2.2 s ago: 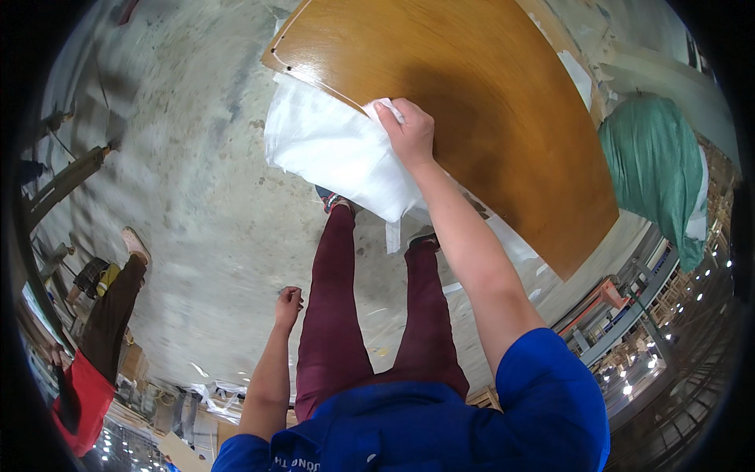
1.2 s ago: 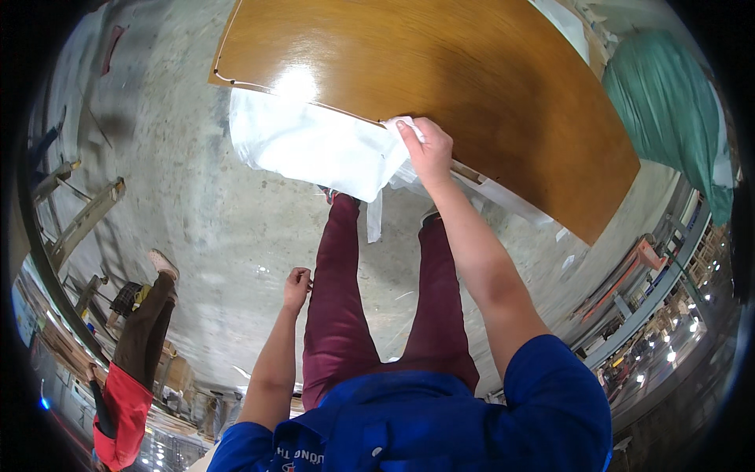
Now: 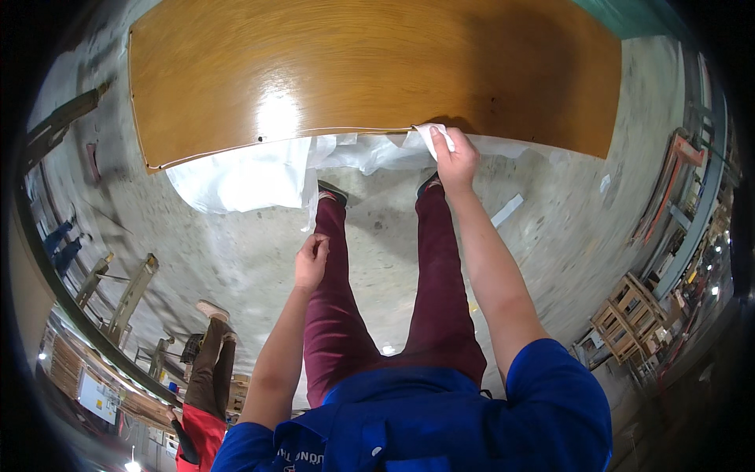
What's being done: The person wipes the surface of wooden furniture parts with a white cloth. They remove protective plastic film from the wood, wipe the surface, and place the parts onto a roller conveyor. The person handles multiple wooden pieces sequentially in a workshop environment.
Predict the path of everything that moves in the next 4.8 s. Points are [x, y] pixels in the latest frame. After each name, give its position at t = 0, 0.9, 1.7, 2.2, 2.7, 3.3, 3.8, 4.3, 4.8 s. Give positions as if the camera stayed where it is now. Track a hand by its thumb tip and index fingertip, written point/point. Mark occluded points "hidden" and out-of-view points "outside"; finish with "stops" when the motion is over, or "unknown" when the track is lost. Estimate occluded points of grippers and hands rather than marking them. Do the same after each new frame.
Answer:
white cloth-like glue pouch: [433, 137] [536, 153] [577, 161] [594, 169] [603, 164] [614, 134] [618, 107] [624, 71] [623, 53]
left hand: [326, 241]/[328, 240] [457, 82]/[456, 57] [492, 74]/[463, 28] unknown
right hand: [433, 130]/[441, 137] [538, 147]/[538, 154] [582, 157]/[579, 165] [598, 164]/[594, 171] [607, 161]/[604, 166] [617, 131]/[615, 136] [621, 101]/[618, 105] [627, 66]/[624, 69] [627, 48]/[625, 52]

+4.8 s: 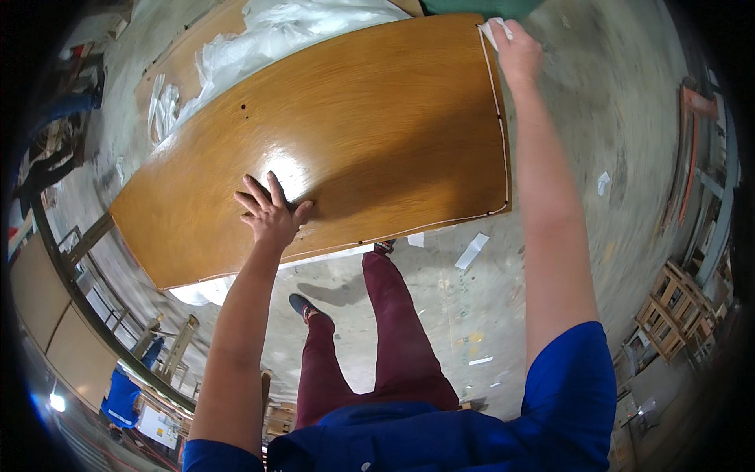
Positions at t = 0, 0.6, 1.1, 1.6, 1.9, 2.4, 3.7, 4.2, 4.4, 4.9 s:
white cloth-like glue pouch: [494, 31] [276, 98] [265, 96] [283, 150] [305, 202] [318, 232] [277, 448] [300, 448] [316, 462] [312, 456]
left hand: [309, 203]/[269, 174] [325, 225]/[304, 194] [344, 375]/[339, 366] [337, 358]/[334, 350] [333, 363]/[330, 356] [329, 367]/[326, 358] [381, 428]/[384, 424] [367, 451]/[369, 447] [393, 443]/[397, 438] [369, 450]/[372, 447]
right hand: [491, 20]/[503, 23] [268, 89]/[276, 86] [251, 94]/[267, 83] [272, 148]/[286, 138] [295, 199]/[308, 189] [307, 229]/[319, 222] [275, 445]/[280, 451] [299, 448]/[302, 451] [315, 461]/[320, 464] [311, 455]/[314, 457]

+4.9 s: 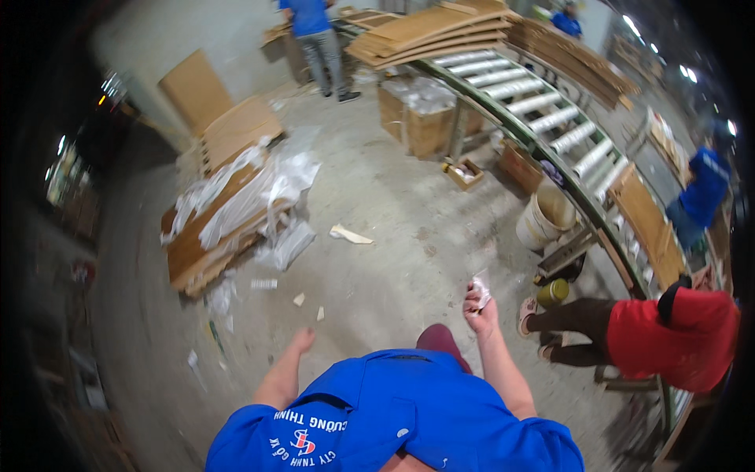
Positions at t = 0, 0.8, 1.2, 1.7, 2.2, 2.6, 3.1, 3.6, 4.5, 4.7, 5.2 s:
white cloth-like glue pouch: [480, 293] [441, 115] [435, 91] [424, 80] [413, 82] [408, 97] [421, 107] [448, 118] [482, 141] [505, 150] [555, 161]
stack of light wooden panels with battens: [431, 32] [431, 32] [431, 32] [431, 32] [433, 30] [434, 29] [442, 30] [462, 44] [493, 56] [503, 60] [517, 71]
left hand: [320, 332]/[316, 330] [323, 213]/[320, 221] [342, 98]/[340, 101] [337, 47]/[337, 50] [360, 46]/[361, 56] [361, 50]/[362, 60] [377, 63]/[383, 73] [400, 80]/[404, 93] [416, 104]/[412, 110] [430, 111]/[428, 118] [480, 126]/[476, 134]
right hand: [480, 288]/[471, 284] [443, 115]/[434, 111] [436, 91]/[429, 86] [429, 81]/[424, 76] [418, 82]/[417, 78] [413, 98]/[414, 94] [429, 108]/[431, 103] [456, 122]/[460, 117] [482, 144]/[492, 143] [507, 154]/[515, 151] [558, 165]/[559, 158]

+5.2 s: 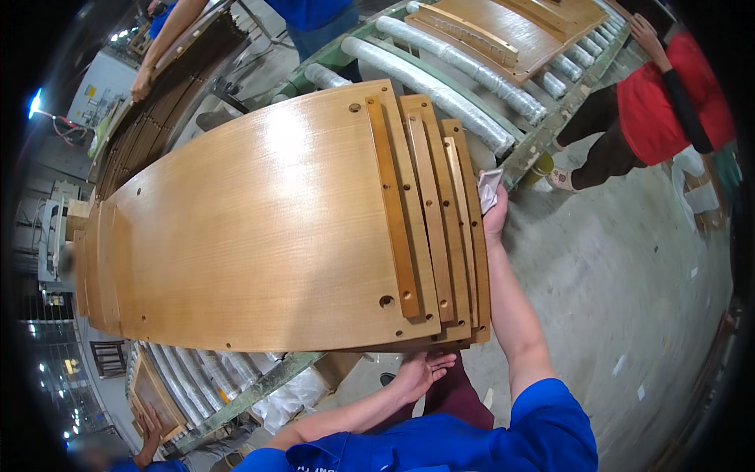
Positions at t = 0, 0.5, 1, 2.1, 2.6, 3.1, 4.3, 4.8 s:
white cloth-like glue pouch: [488, 188] [466, 134] [538, 230] [542, 292] [542, 293] [512, 160] [510, 165] [371, 51]
stack of light wooden panels with battens: [218, 242] [220, 226] [228, 202] [206, 225] [218, 258] [212, 245] [202, 209] [202, 209]
left hand: [424, 345]/[443, 351] [430, 297]/[452, 302] [193, 343]/[199, 338] [151, 279]/[147, 277] [159, 271]/[156, 270] [157, 311]/[156, 311] [273, 291]/[266, 278] [263, 161]/[251, 147]
right hand: [498, 182]/[482, 177] [479, 126]/[467, 121] [539, 224]/[530, 205] [545, 290]/[551, 265] [540, 297]/[547, 274] [517, 167]/[517, 160] [516, 161]/[499, 145] [370, 35]/[359, 42]

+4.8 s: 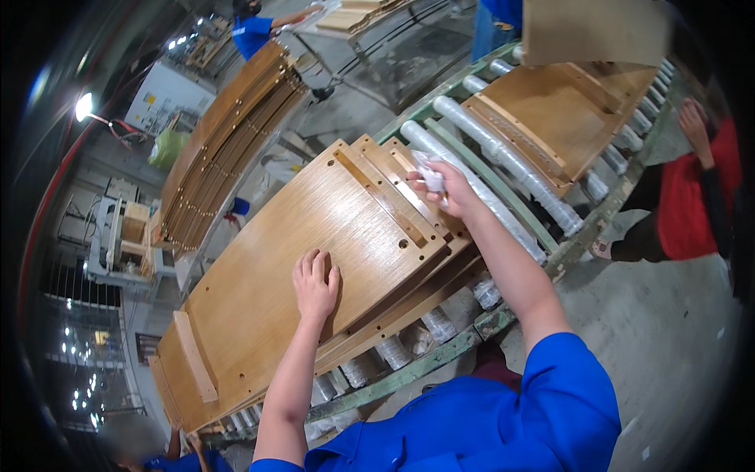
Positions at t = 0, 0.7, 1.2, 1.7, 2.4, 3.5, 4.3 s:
white cloth-like glue pouch: [429, 175] [348, 147] [367, 164] [416, 214] [380, 149] [357, 145] [391, 175]
right hand: [429, 160]/[419, 160] [344, 147]/[353, 144] [364, 165]/[373, 163] [413, 212]/[426, 212] [379, 145]/[376, 145] [349, 141]/[359, 140] [382, 169]/[395, 167]

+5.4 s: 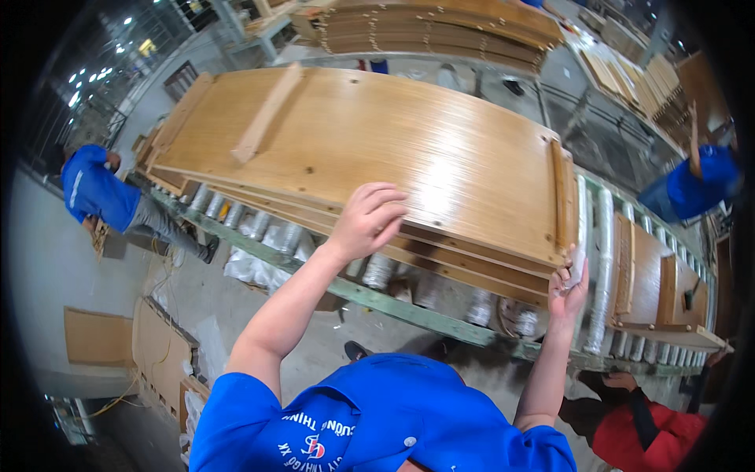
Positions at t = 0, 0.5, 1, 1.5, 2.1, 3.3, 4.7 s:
white cloth-like glue pouch: [576, 267] [368, 167] [297, 77] [269, 117] [285, 123] [290, 100] [263, 156]
left hand: [399, 217]/[404, 208] [223, 146]/[220, 137] [236, 146]/[232, 130] [239, 143]/[237, 127] [244, 146]/[244, 129] [239, 146]/[238, 130] [229, 149]/[232, 137]
right hand: [586, 261]/[572, 246] [374, 155]/[358, 157] [293, 71]/[303, 73] [265, 116]/[275, 119] [289, 114]/[288, 118] [289, 90]/[300, 96] [263, 139]/[261, 148]

